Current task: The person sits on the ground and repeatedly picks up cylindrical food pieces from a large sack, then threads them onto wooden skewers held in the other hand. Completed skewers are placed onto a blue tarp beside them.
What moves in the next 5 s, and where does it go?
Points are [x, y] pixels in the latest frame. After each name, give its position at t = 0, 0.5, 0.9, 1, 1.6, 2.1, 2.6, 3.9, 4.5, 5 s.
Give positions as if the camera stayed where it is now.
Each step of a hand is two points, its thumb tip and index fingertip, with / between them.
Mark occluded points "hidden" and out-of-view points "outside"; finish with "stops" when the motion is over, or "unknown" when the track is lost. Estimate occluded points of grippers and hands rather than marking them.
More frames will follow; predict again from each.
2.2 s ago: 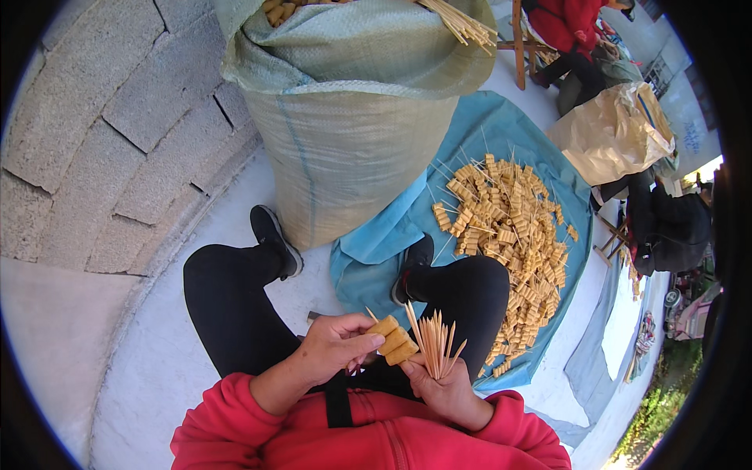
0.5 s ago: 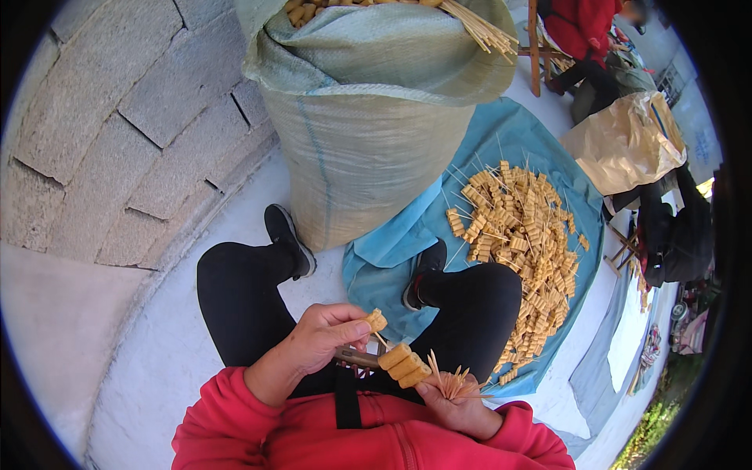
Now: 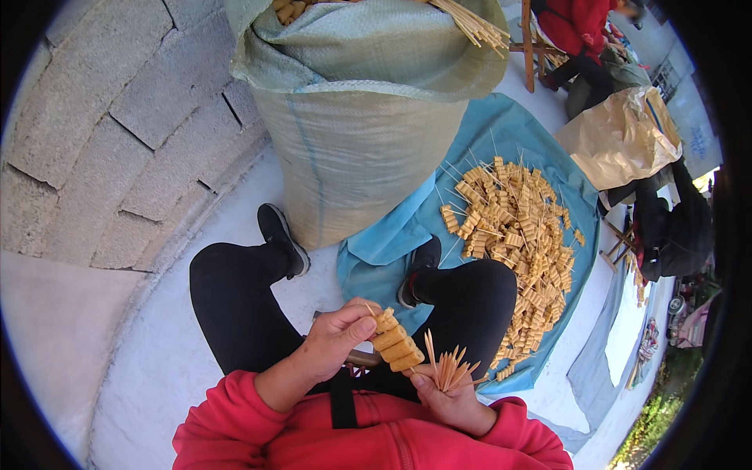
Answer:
bundle of wooden skewers: [450, 371] [445, 357] [487, 296] [479, 297] [470, 296] [440, 292] [468, 295] [444, 372] [527, 330] [418, 325]
wooden skewer for food rolls: [397, 345] [390, 330] [435, 276] [426, 281] [418, 283] [399, 278] [420, 277] [407, 330] [462, 298] hidden
tan cylindrical food piece: [384, 320] [380, 307] [432, 254] [422, 258] [413, 260] [394, 256] [416, 256] [399, 310] [460, 279] hidden
handful of tan food pieces: hidden hidden hidden hidden hidden hidden [359, 21] [379, 283] [369, 280] [392, 336]
left hand: [368, 314]/[383, 312] [360, 306]/[386, 311] [367, 196]/[372, 179] [365, 123]/[378, 108] [361, 21]/[344, 4] [334, 2]/outside [363, 7]/[359, 7] [378, 280]/[393, 285] [376, 279]/[384, 290] [409, 320]/[408, 326]
right hand: [411, 382]/[406, 375] [402, 361]/[398, 368] [440, 313]/[428, 316] [437, 312]/[426, 315] [433, 313]/[423, 324] [415, 310]/[398, 313] [428, 312]/[414, 311] [421, 367]/[419, 376] [478, 343]/[458, 347] [410, 358]/[384, 369]

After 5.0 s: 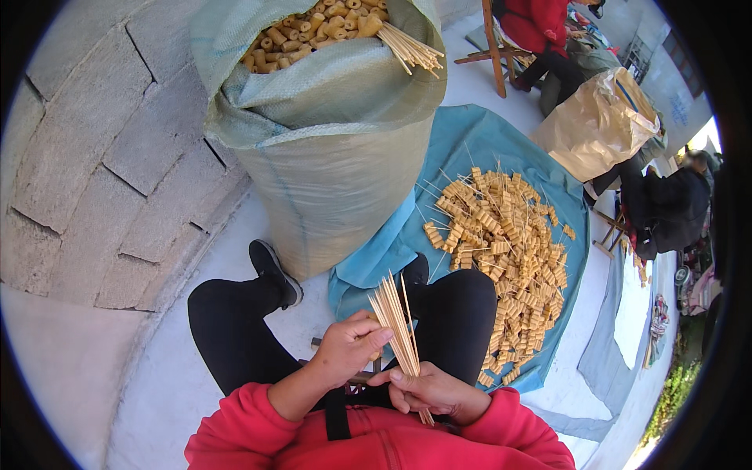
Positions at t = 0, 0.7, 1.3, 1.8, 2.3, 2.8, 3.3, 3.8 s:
bundle of wooden skewers: [399, 338] [452, 308] [451, 319] [440, 359] [453, 341] [414, 377] [414, 389] [427, 382]
wooden skewer for food rolls: hidden [401, 304] [398, 307] [380, 345] [391, 326] [359, 363] [365, 346] [377, 343]
handful of tan food pieces: [375, 350] [385, 348] [357, 344] [340, 337] [362, 358] [328, 323] [330, 311] [348, 326]
left hand: [389, 334]/[390, 340] [388, 342]/[393, 354] [360, 322]/[364, 322] [336, 310]/[342, 312] [362, 320]/[375, 328] [302, 305]/[322, 299] [310, 304]/[322, 293] [342, 306]/[355, 312]
right hand: [394, 369]/[373, 382] [417, 341]/[408, 337] [410, 350]/[400, 348] [408, 374]/[397, 372] [411, 361]/[403, 366] [388, 392]/[385, 393] [385, 388]/[384, 386] [395, 382]/[392, 383]

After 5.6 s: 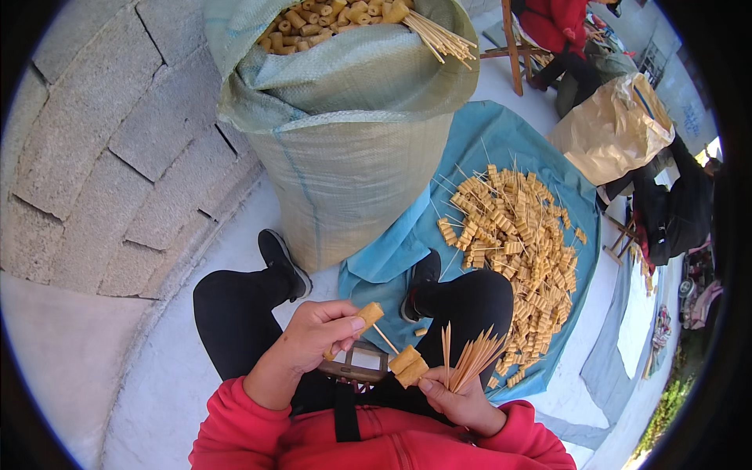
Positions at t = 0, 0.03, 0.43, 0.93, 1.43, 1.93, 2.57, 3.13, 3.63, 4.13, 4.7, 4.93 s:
bundle of wooden skewers: [470, 362] [470, 364] [467, 359] [453, 372] [433, 405] [458, 374] [407, 401] [415, 377] [469, 346] [449, 380] [453, 360] [536, 310]
wooden skewer for food rolls: [398, 354] [398, 356] [405, 348] [394, 367] [398, 365] [405, 354] [375, 377] [382, 377] [392, 357] [382, 331] [389, 335] [485, 283]
handful of tan food pieces: [353, 328] [352, 330] [366, 375] [352, 334] [365, 332] [360, 368] [343, 349] [355, 338] [368, 326] hidden hidden hidden
left hand: [362, 317]/[366, 325] [361, 321]/[365, 328] [392, 343]/[400, 344] [351, 317]/[365, 292] [363, 319]/[370, 300] [379, 327]/[389, 330] [343, 300]/[357, 297] [367, 309]/[371, 299] [337, 324]/[390, 318] [328, 287]/[384, 301] [333, 291]/[392, 296] [345, 278]/[378, 284]
right hand: [422, 381]/[414, 385] [424, 383]/[416, 386] [425, 379]/[419, 383] [417, 393]/[411, 396] [412, 398]/[412, 389] [422, 382]/[418, 386] [406, 409]/[403, 402] [406, 398]/[403, 399] [421, 382]/[412, 393] [407, 379]/[396, 373] [409, 374]/[399, 381] [495, 325]/[479, 330]

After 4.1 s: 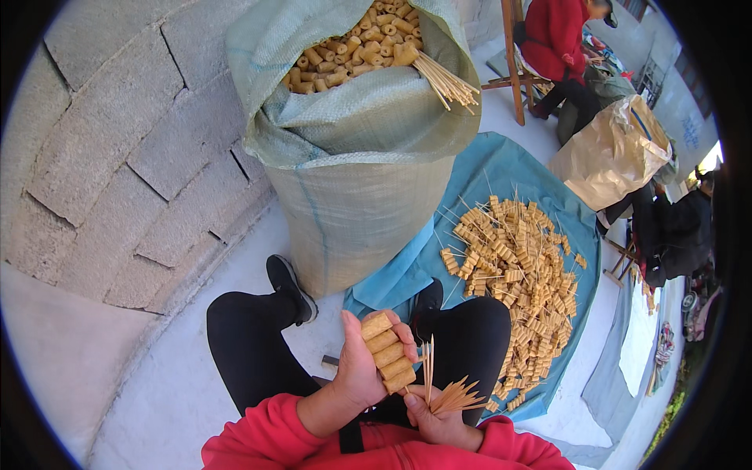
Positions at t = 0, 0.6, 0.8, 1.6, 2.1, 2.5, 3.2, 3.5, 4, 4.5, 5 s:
bundle of wooden skewers: [450, 398] [453, 379] [533, 333] [447, 349] [427, 350] [545, 316] [348, 262] [388, 279] [391, 278] [415, 292] [418, 283]
wooden skewer for food rolls: [388, 352] [395, 356] [484, 309] hidden hidden hidden hidden hidden hidden hidden hidden
wooden skewer for food rolls: hidden hidden hidden hidden hidden hidden hidden hidden [379, 308] [366, 291] [376, 296]
tan cylindrical food piece: [422, 358] [422, 358] [422, 358] [422, 358] [463, 342] [511, 320] hidden hidden hidden [328, 251] [356, 269]
left hand: [340, 311]/[391, 324] [344, 314]/[398, 320] [354, 303]/[385, 309] [436, 342]/[434, 334] [429, 346]/[424, 350] [457, 341]/[456, 334] [354, 274]/[362, 263] [377, 278]/[384, 286] [369, 276]/[376, 274] [312, 242]/[329, 240] [350, 263]/[346, 254]
right hand: [410, 397]/[400, 391] [412, 392]/[403, 399] [494, 347]/[478, 352] [432, 363]/[430, 368] [411, 369]/[415, 373] [508, 326]/[509, 324] [361, 305]/[352, 310] [383, 303]/[363, 323] [380, 309]/[368, 319] [387, 313]/[374, 314] [387, 309]/[377, 311]

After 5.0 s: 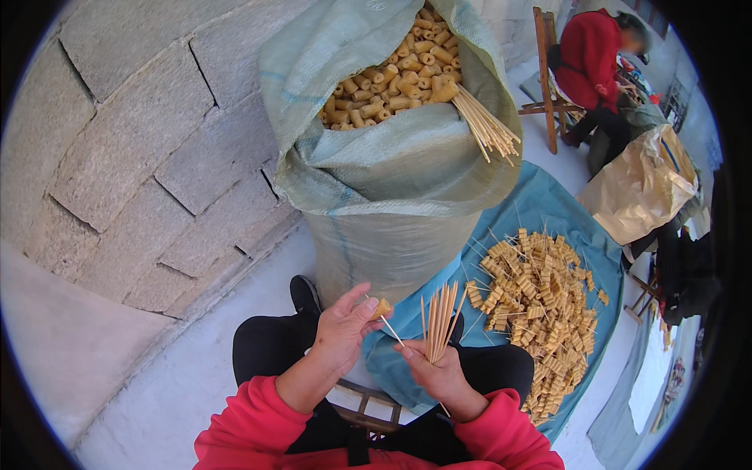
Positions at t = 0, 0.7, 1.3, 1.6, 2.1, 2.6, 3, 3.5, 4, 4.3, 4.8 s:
bundle of wooden skewers: [439, 327] [458, 333] [468, 342] [406, 347] [400, 328] [415, 325] [460, 375] [451, 357] [475, 343] [463, 337] [465, 340]
wooden skewer for food rolls: [396, 336] [416, 305] [420, 309] [385, 303] [400, 297] [415, 295] [406, 321] [398, 323] [418, 311] [400, 320] [401, 323]
tan cylindrical food piece: [380, 309] [421, 327] [428, 330] [407, 330] [412, 320] [427, 320] [418, 343] [408, 341] [424, 332] [412, 340] [412, 342]
handful of tan food pieces: hidden hidden hidden hidden hidden hidden [378, 285] [362, 304] [386, 341] [367, 308] [367, 309]
left hand: [374, 303]/[371, 290] [374, 103]/[381, 88] [324, 89]/[307, 82] [321, 107]/[320, 90] [277, 100]/[276, 97] [295, 73]/[290, 63] [375, 248]/[388, 251] [366, 277]/[378, 280] [400, 308]/[408, 303] [370, 284]/[382, 272] [372, 287]/[381, 280]
right hand: [405, 350]/[396, 350] [425, 340]/[414, 345] [426, 346]/[418, 352] [401, 350]/[397, 340] [403, 344]/[407, 333] [419, 340]/[422, 331] [417, 363]/[417, 355] [410, 362]/[410, 357] [424, 346]/[416, 350] [417, 351]/[408, 357] [417, 353]/[409, 362]

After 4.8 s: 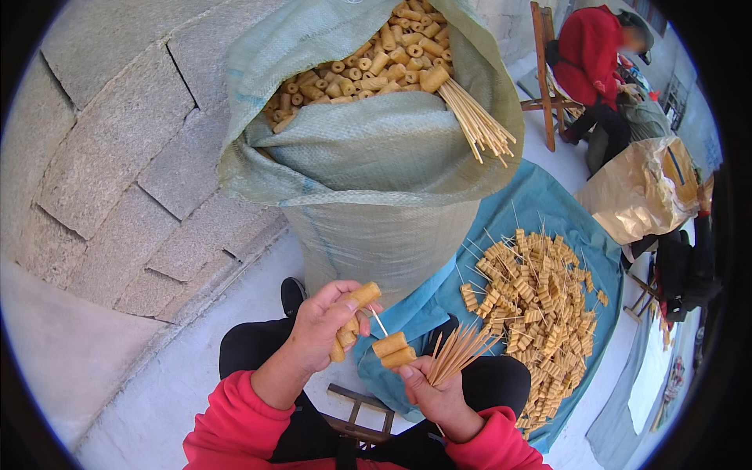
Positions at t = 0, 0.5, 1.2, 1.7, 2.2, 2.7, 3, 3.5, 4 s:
bundle of wooden skewers: [456, 355] [456, 353] [465, 342] [454, 336] [443, 349] [444, 355] [446, 350] [451, 336] [443, 348]
handful of tan food pieces: [349, 322] [351, 337] [346, 346] [345, 333] [339, 322] [347, 350] [337, 329] [373, 373] [345, 335]
left hand: [354, 300]/[365, 291] [368, 320]/[379, 317] [361, 304]/[368, 320] [353, 295]/[366, 304] [339, 283]/[354, 301] [370, 312]/[378, 327] [345, 306]/[358, 294] [391, 339]/[403, 341] [352, 302]/[363, 301]

